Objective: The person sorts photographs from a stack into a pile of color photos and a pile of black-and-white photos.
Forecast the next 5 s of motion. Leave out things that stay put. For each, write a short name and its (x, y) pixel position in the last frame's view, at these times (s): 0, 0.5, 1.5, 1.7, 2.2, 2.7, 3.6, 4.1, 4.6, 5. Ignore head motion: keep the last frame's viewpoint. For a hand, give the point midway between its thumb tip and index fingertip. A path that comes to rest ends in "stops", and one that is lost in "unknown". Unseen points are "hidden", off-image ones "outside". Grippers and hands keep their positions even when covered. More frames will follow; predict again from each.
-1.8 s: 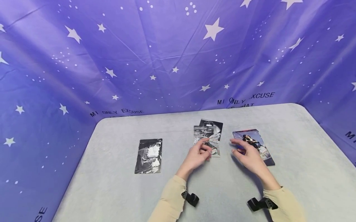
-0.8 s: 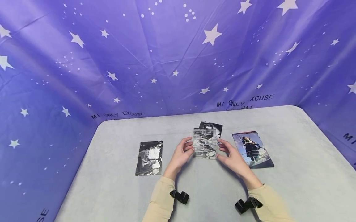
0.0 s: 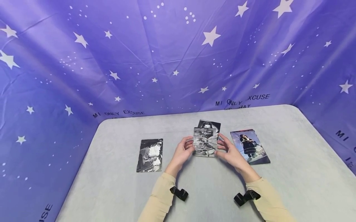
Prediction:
black-and-white photo of a scene with people: (205, 142) (205, 143) (188, 146) (185, 145) (175, 148) (165, 151) (151, 157) stops
left hand: (197, 144) (193, 144) (181, 145) (177, 143) (168, 147) (157, 150) (144, 156) (141, 158) (140, 156) (146, 151)
right hand: (220, 143) (220, 143) (201, 145) (197, 145) (187, 148) (176, 150) (162, 155) (159, 157) (161, 156) (170, 154)

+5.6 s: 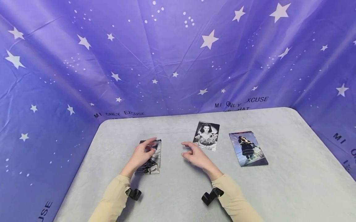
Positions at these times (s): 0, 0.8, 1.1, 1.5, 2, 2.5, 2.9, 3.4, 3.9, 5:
black-and-white portrait photo of a woman: (206, 136) (206, 136) (206, 136) (206, 136) (206, 136) (206, 135) (207, 135) (206, 136) (201, 142) (194, 148)
left hand: (157, 145) (171, 141) (174, 139) (184, 141) (191, 138) (200, 135) (202, 135) (201, 136) (197, 142) (188, 148)
right hand: (184, 150) (205, 144) (212, 141) (218, 139) (220, 139) (220, 140) (220, 139) (218, 140) (215, 142) (206, 147)

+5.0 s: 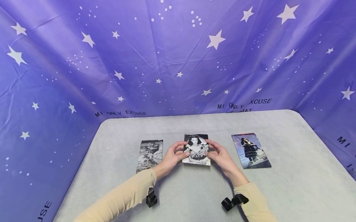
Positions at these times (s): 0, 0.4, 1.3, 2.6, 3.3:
black-and-white portrait photo of a woman: (196, 149) (190, 150) (175, 151) (150, 159) (149, 159)
left hand: (191, 149) (184, 150) (168, 151) (143, 158) (141, 161)
right hand: (209, 148) (203, 149) (186, 150) (161, 158) (159, 158)

